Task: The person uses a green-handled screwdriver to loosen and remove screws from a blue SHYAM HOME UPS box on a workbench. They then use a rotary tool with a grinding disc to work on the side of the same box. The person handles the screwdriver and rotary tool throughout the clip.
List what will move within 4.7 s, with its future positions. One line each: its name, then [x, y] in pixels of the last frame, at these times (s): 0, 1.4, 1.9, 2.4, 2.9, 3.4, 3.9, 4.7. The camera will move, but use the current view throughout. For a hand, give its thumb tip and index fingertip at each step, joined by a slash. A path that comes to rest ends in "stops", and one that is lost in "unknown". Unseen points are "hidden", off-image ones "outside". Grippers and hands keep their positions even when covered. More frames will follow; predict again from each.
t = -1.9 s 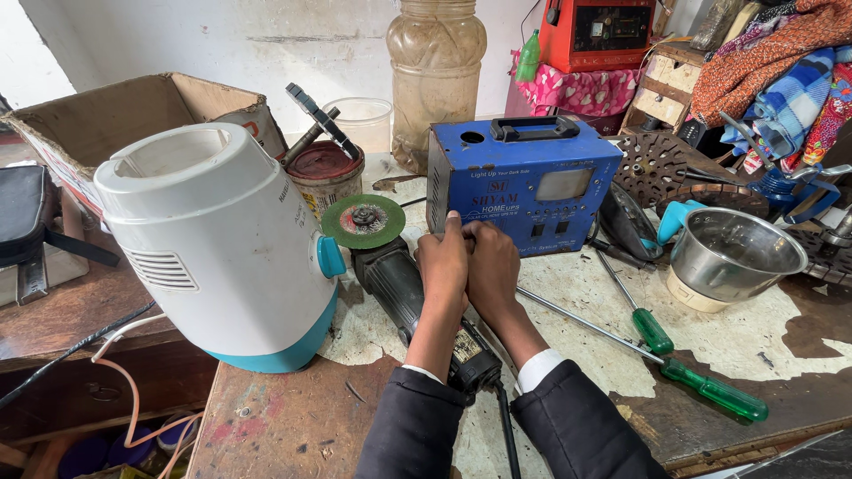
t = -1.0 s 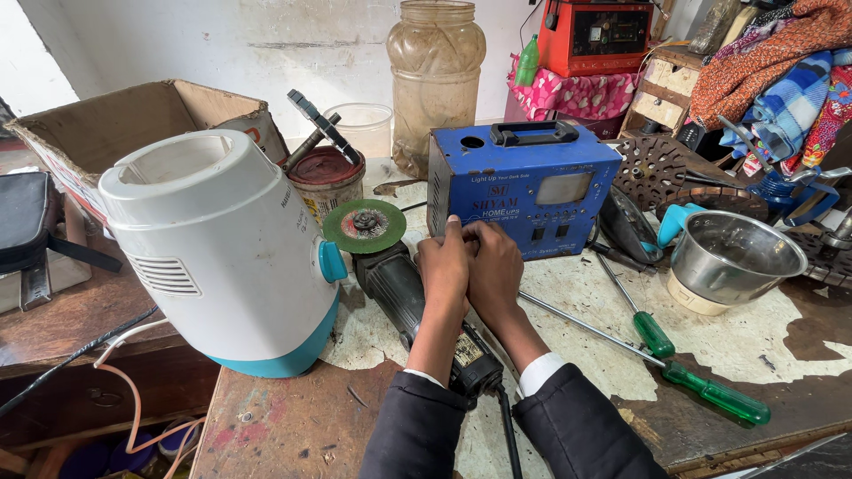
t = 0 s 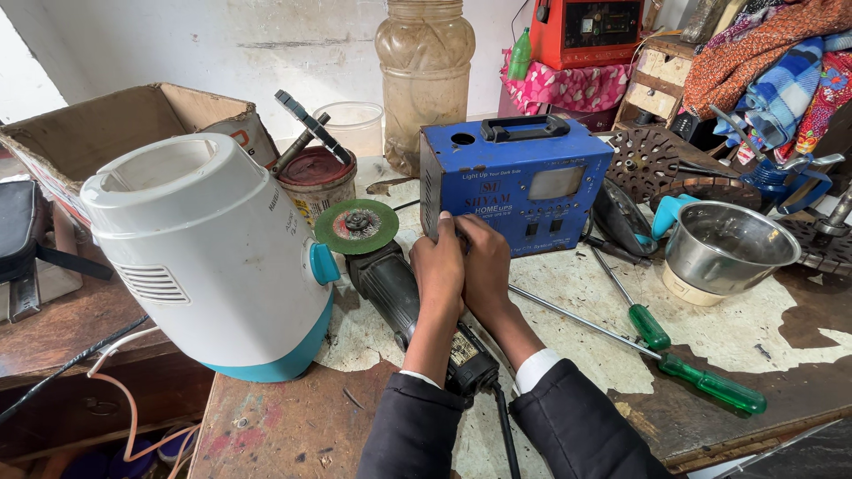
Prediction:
long green-handled screwdriver: [642, 349] [642, 349] [642, 349] [620, 332] [631, 332] [622, 325] [646, 344] [648, 357]
left hand: [443, 213]/[455, 244] [443, 210]/[462, 240] [425, 208]/[434, 228] [476, 234]/[485, 250] [558, 300]/[551, 290] [588, 335]/[607, 296] [589, 332]/[600, 291] [581, 329]/[590, 291]
right hand: [450, 235]/[449, 224] [458, 231]/[453, 221] [490, 231]/[482, 220] [588, 326]/[596, 308] [623, 328]/[619, 310] [621, 328]/[612, 311] [657, 367]/[702, 359] [660, 381]/[664, 370]

